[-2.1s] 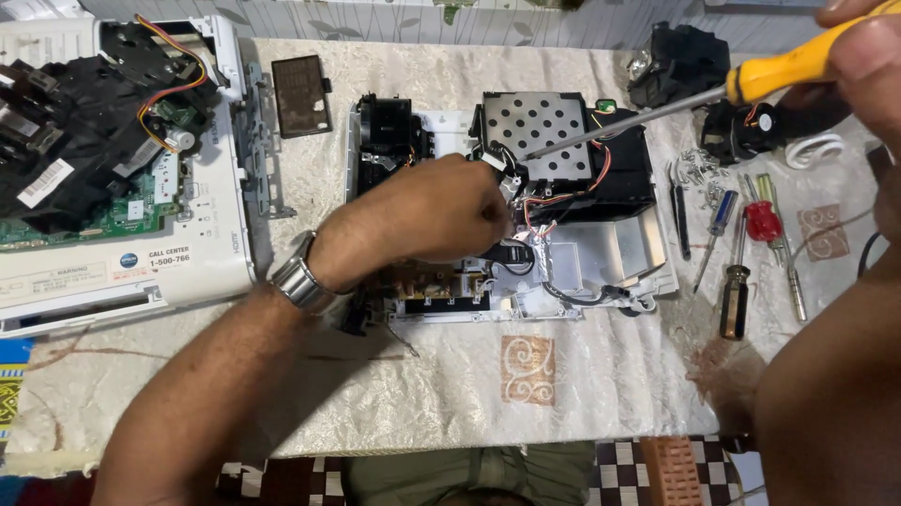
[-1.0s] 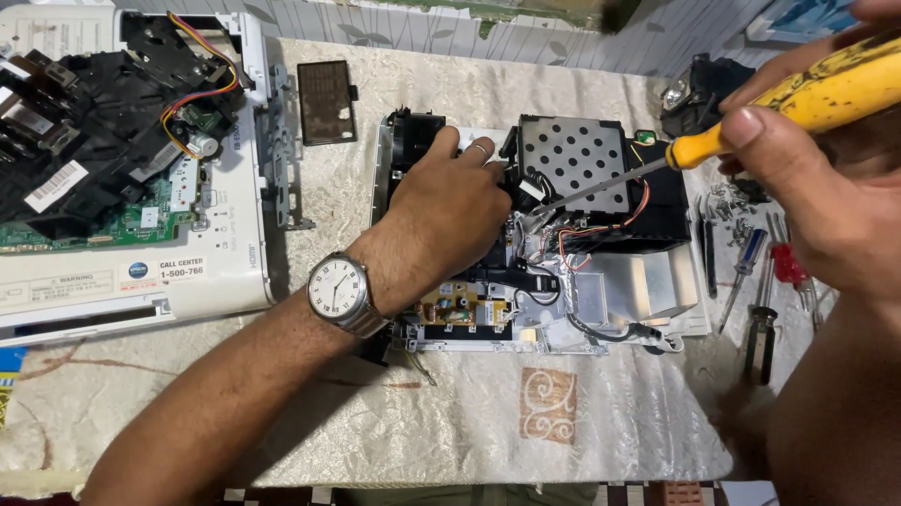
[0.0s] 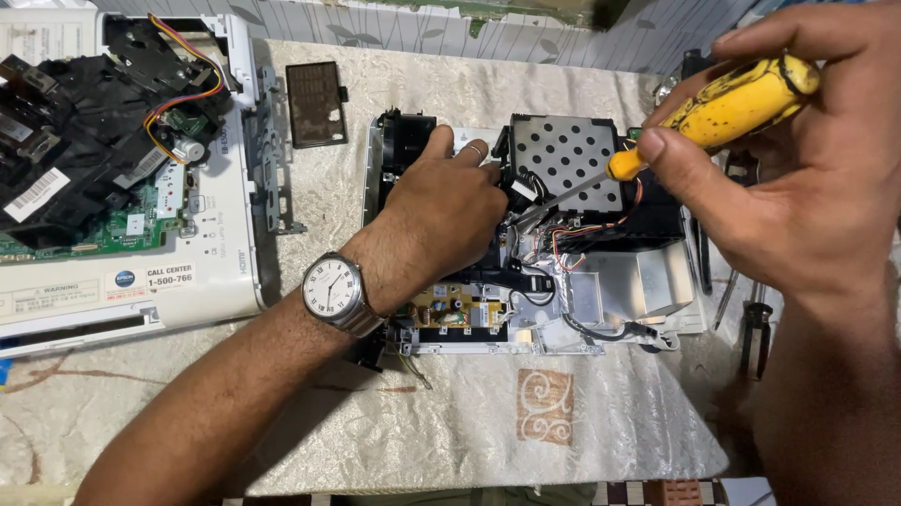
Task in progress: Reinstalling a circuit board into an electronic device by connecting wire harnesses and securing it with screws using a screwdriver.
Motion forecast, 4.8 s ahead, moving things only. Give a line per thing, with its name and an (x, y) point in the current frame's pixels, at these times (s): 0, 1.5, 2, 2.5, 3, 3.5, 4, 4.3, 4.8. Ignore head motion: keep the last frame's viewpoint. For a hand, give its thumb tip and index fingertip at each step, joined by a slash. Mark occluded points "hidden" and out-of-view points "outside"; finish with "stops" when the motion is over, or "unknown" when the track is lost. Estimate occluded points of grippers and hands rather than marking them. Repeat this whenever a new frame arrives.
yellow-handled screwdriver: (633, 162) (607, 160) (608, 161) (600, 159) (573, 148) (580, 150) (624, 172) (624, 182) (629, 167)
left hand: (487, 226)/(471, 238) (489, 215)/(482, 232) (493, 226)/(480, 242) (502, 219)/(484, 232) (492, 225)/(484, 227) (503, 231)/(487, 229) (492, 222)/(487, 238) (492, 221)/(489, 236) (486, 216)/(495, 231)
right hand: (642, 129)/(740, 48) (622, 153)/(683, 34) (622, 149)/(683, 30) (596, 140)/(697, 31) (539, 122)/(623, 27) (518, 131)/(649, 15) (653, 87)/(714, 60) (667, 108)/(738, 77) (676, 88)/(753, 58)

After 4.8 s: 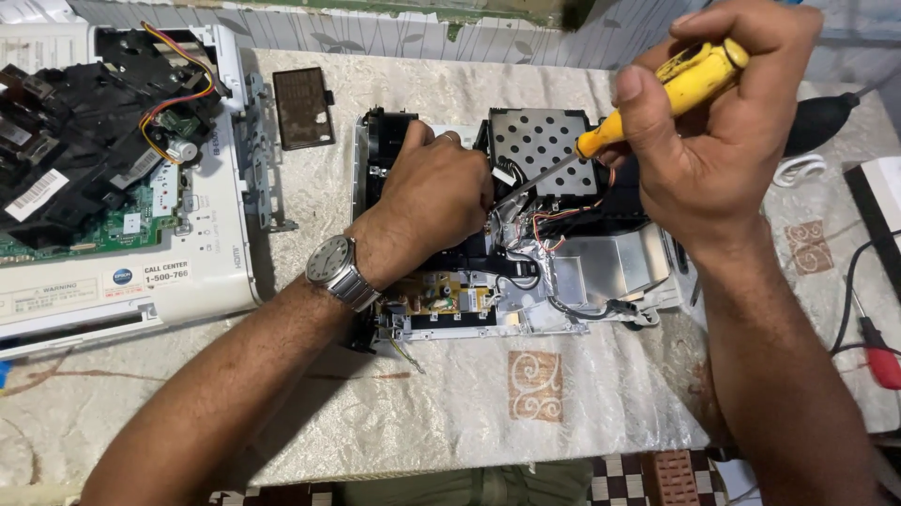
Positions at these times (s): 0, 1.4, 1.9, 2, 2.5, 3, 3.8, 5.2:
yellow-handled screwdriver: (595, 139) (624, 133) (611, 136) (612, 133) (617, 127) (609, 129) stops
left hand: (472, 205)/(481, 219) (495, 217)/(497, 206) (496, 217)/(497, 207) (497, 217)/(498, 205) (479, 203)/(470, 215) (480, 206)/(473, 222) stops
right hand: (631, 65)/(694, 34) (672, 62)/(752, 21) (626, 123)/(715, 32) (624, 114)/(710, 35) (631, 104)/(721, 36) (623, 118)/(691, 50) (623, 110)/(674, 64) (622, 115)/(677, 70)

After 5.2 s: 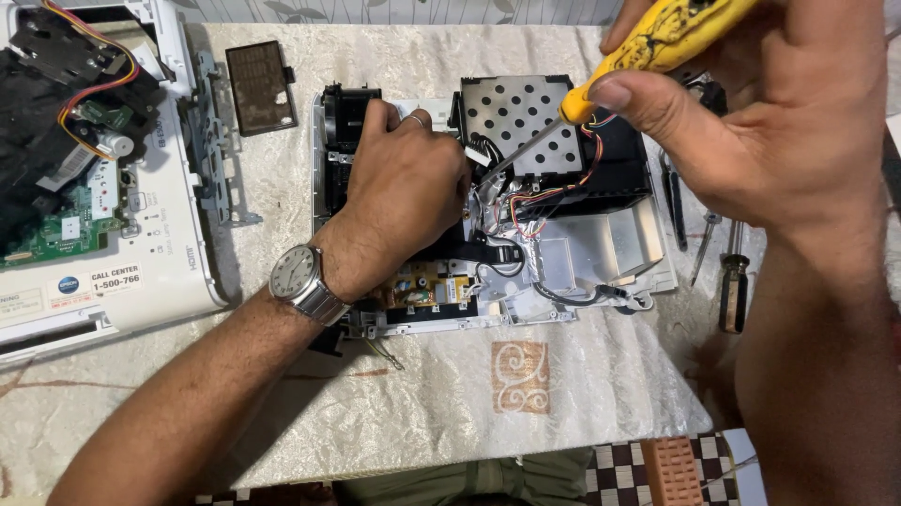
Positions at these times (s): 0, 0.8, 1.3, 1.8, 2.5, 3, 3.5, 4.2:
yellow-handled screwdriver: (583, 103) (550, 120) (550, 120) (552, 119) (552, 119) (552, 121) (549, 122) (532, 120)
right hand: (596, 80)/(659, 20) (552, 108)/(606, 34) (555, 107)/(616, 27) (560, 106)/(621, 22) (563, 106)/(614, 28) (563, 105)/(604, 42) (563, 110)/(620, 22) (533, 108)/outside

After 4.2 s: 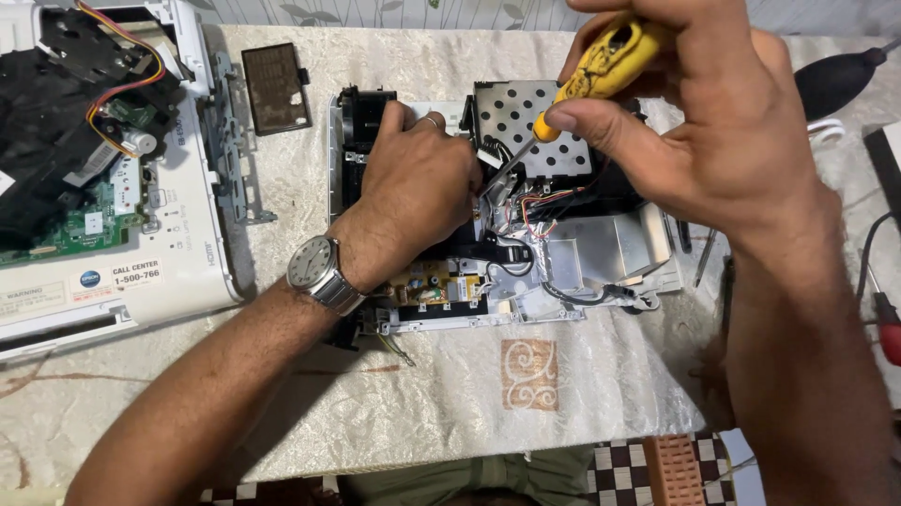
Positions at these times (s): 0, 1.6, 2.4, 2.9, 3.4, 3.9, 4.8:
yellow-handled screwdriver: (550, 124) (524, 124) (515, 117) (528, 116) (512, 121) (521, 124) (702, 137)
left hand: (467, 200)/(466, 211) (457, 184)/(453, 196) (464, 183)/(455, 190) (461, 193)/(457, 206) (411, 164)/(455, 154) (370, 163)/(428, 155) (363, 150)/(382, 148)
right hand: (551, 112)/(600, 6) (520, 71)/(549, 25) (527, 88)/(552, 26) (493, 87)/(550, 20) (506, 122)/(545, 46) (524, 90)/(579, 36) (709, 164)/(719, 151)

